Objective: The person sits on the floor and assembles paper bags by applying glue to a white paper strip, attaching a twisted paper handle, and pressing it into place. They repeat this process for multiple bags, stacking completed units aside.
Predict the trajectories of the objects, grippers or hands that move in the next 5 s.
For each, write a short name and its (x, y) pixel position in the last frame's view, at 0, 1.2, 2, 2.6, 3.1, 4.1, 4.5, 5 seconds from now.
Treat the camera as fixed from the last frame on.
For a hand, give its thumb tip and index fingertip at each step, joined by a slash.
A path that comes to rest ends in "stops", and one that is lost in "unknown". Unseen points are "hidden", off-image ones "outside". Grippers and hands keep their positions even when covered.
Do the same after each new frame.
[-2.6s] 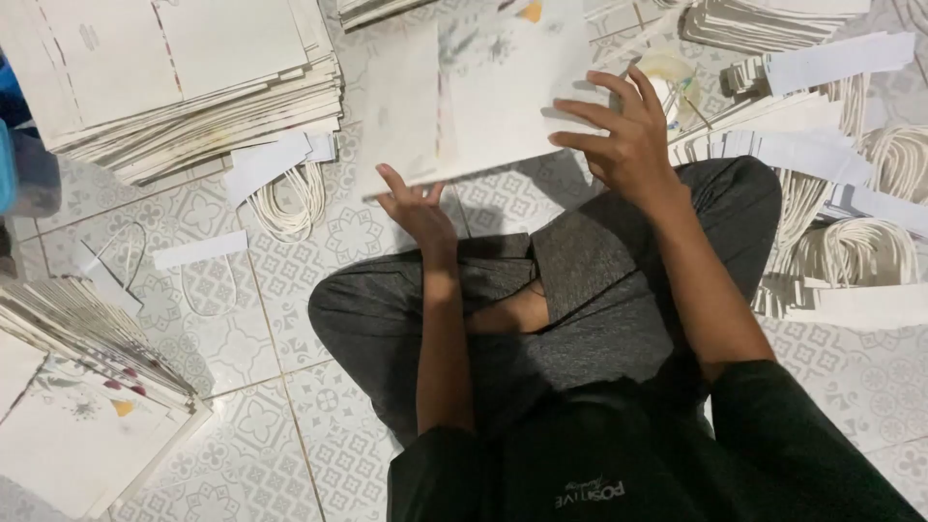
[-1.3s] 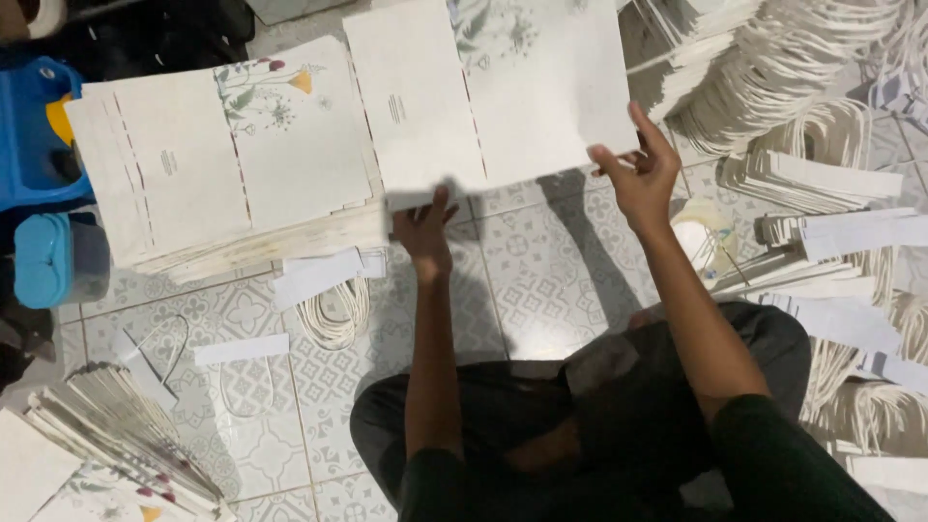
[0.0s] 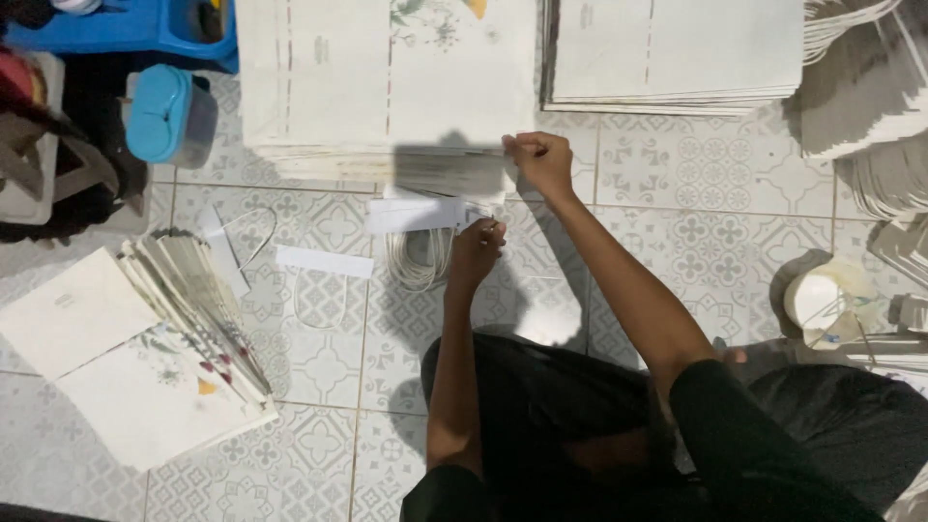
floral paper bag: (389, 61) (640, 257) (646, 208) (651, 207) (636, 201) stops
left hand: (506, 224)/(501, 227) (584, 277)/(555, 258) (578, 283)/(558, 259) (589, 274)/(568, 256) (577, 278)/(560, 258) (425, 264)/(400, 253) (400, 275)/(404, 288) (406, 279)/(400, 275)
right hand: (509, 145)/(517, 139) (737, 308)/(725, 299) (701, 289)/(712, 278) (677, 304)/(726, 279) (640, 329)/(646, 281) (551, 329)/(539, 303) (505, 264)/(494, 245) (458, 208)/(469, 197)

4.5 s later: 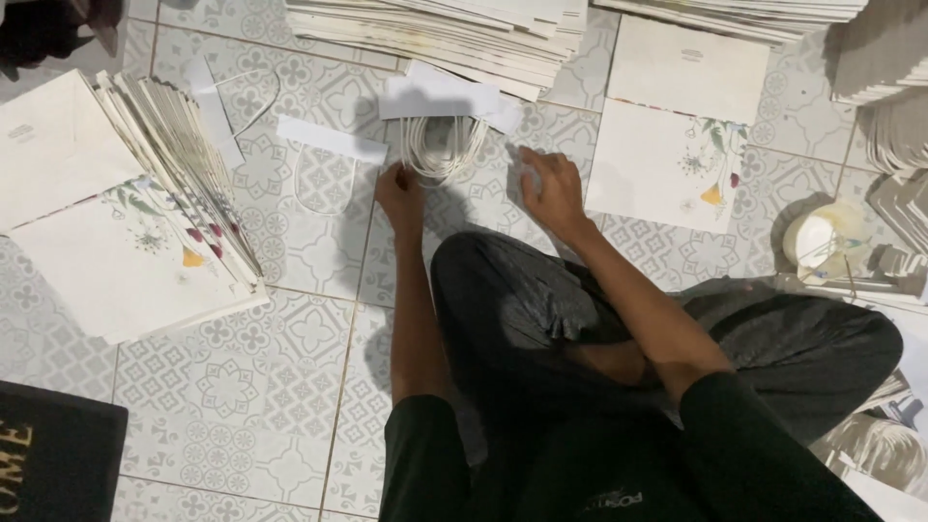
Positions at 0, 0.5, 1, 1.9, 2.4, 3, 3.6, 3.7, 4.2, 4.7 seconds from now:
twisted paper handle with white strip: (439, 109) (432, 112) (435, 112) (546, 162) (544, 175) (731, 211) (758, 244) (767, 246) stops
twisted paper handle with white strip: hidden hidden hidden hidden (571, 189) (550, 175) stops
left hand: (407, 168)/(410, 183) (413, 173)/(406, 169) (416, 174)/(409, 169) (518, 175)/(507, 167) (520, 180)/(521, 181) (701, 203)/(706, 213) (704, 239)/(703, 216) (714, 242)/(708, 213) stops
right hand: (526, 172)/(518, 150) (482, 101)/(497, 91) (483, 113)/(491, 79) (590, 170)/(607, 154) (607, 184)/(625, 164) (814, 242)/(821, 235) (797, 267)/(814, 273) (797, 273)/(806, 279) (798, 277)/(799, 280) (816, 278)/(818, 281)

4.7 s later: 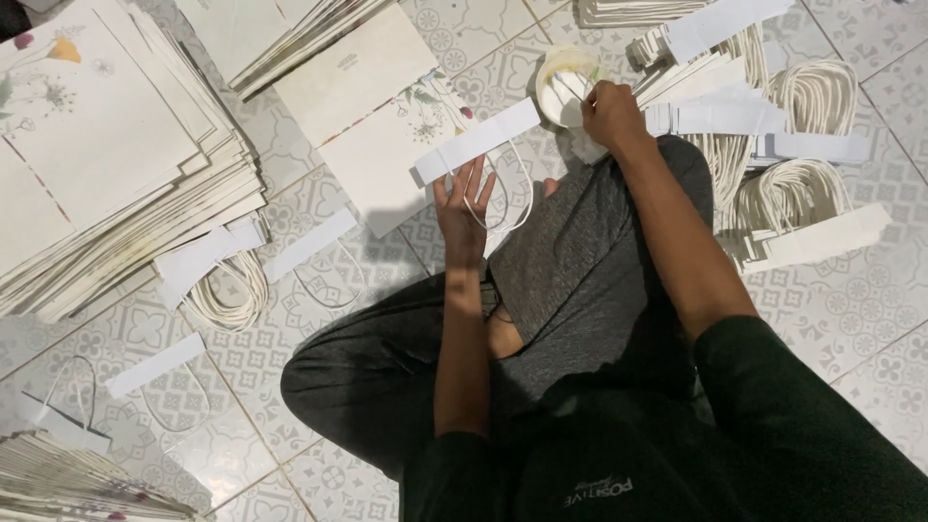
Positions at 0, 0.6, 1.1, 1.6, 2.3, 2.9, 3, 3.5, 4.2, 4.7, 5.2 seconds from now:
twisted paper handle with white strip: (480, 151) (481, 151) (471, 151) (473, 148) (466, 148) (465, 150) (465, 151) (458, 147) (466, 148) (461, 153) (455, 152)
blue-tipped glue applicator stick: (573, 91) (572, 99) (563, 103) (464, 163) (501, 145) (458, 163) (460, 164) (485, 146) (462, 162) (485, 151) (500, 144)
left hand: (457, 177)/(447, 157) (458, 176)/(450, 153) (451, 171)/(441, 150) (454, 169)/(446, 151) (448, 167)/(435, 147) (460, 167)/(437, 148) (461, 166)/(433, 149) (443, 167)/(422, 155) (456, 171)/(439, 154) (448, 176)/(432, 159) (444, 175)/(426, 159)
right hand: (589, 108)/(594, 108) (592, 115)/(592, 116) (581, 115)/(572, 118) (495, 175)/(489, 181) (528, 159)/(523, 165) (489, 179)/(491, 176) (490, 179)/(492, 177) (510, 163)/(510, 167) (488, 176)/(486, 177) (504, 168)/(504, 172) (518, 160)/(517, 165)

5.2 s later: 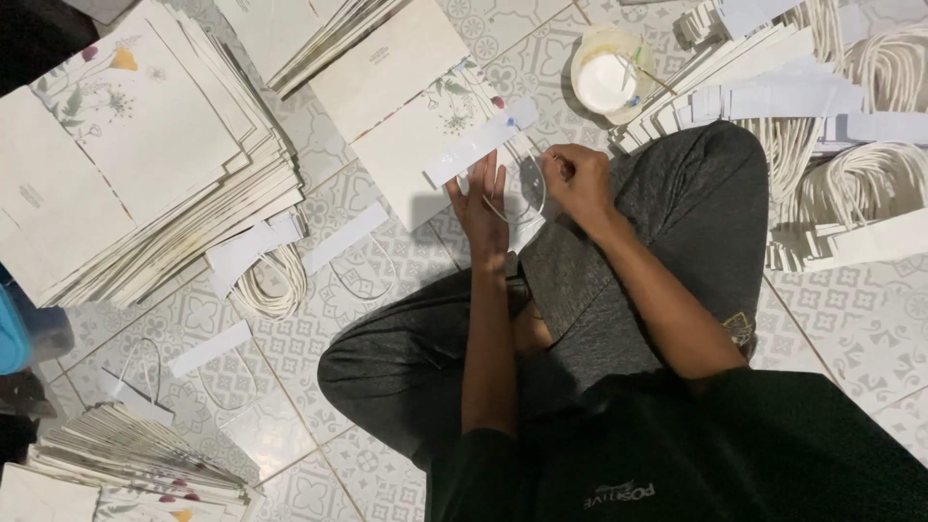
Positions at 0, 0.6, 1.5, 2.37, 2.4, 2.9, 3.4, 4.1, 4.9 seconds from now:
blue-tipped glue applicator stick: (529, 141) (516, 144) (592, 87) (624, 75) (624, 74) (548, 121) (540, 129) (500, 157) (503, 164)
left hand: (472, 173)/(455, 157) (465, 176)/(455, 164) (462, 178)/(463, 184) (470, 181)/(450, 162) (471, 180)/(449, 161) (467, 175)/(453, 159) (465, 179)/(462, 178) (477, 173)/(469, 163) (475, 177)/(468, 164)
right hand: (548, 157)/(547, 162) (535, 161)/(534, 165) (609, 103)/(608, 104) (646, 89)/(642, 93) (649, 87)/(641, 91) (580, 143)/(573, 140) (563, 148)/(563, 150) (524, 167)/(524, 174) (530, 173)/(532, 176)

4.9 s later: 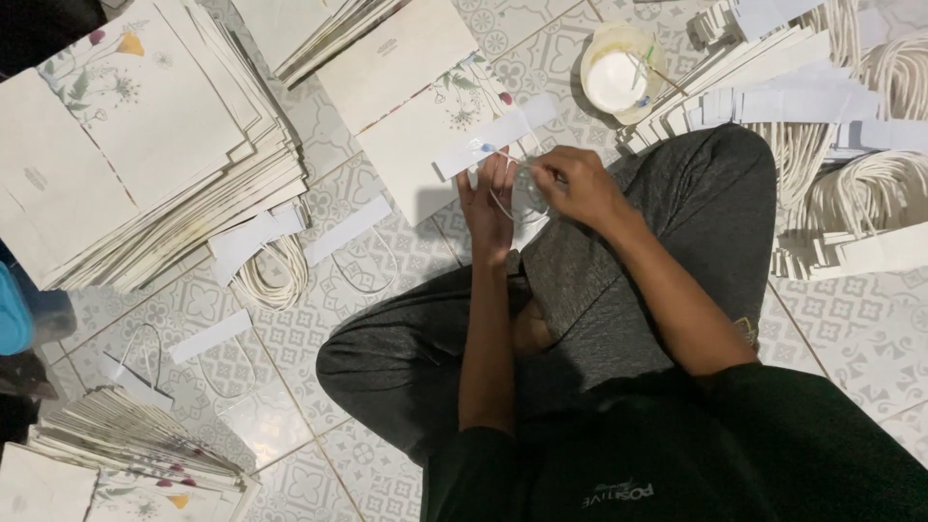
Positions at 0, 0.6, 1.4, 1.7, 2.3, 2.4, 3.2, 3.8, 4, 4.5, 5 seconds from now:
floral paper bag: (419, 103) (419, 103) (419, 103) (419, 103) (414, 97) (415, 93) (415, 95) (422, 90) (428, 94) (433, 90) (423, 95)
twisted paper handle with white strip: (497, 145) (487, 143) (500, 145) (488, 172) (481, 204) (461, 223) (464, 175) (464, 173) (490, 196) (500, 187) (488, 170)
blue-tipped glue applicator stick: (508, 158) (614, 84) (597, 87) stops
left hand: (479, 171)/(472, 157) (468, 170)/(462, 164) (425, 204)/(401, 186) (430, 210)/(409, 184) (410, 183)/(409, 180) (411, 180)/(407, 174) (410, 178)/(409, 183) (429, 182)/(428, 183) (443, 186)/(434, 178) (467, 184)/(460, 179) (443, 169)/(440, 173)
right hand: (535, 169)/(536, 172) (599, 126)/(615, 102) (502, 197)/(498, 200) (494, 227)/(491, 229) (494, 261)/(491, 261) (480, 275)/(480, 277) (481, 213)/(484, 221) (463, 210)/(465, 197) (513, 178)/(515, 169) (526, 180)/(532, 175) (527, 180)/(530, 179)

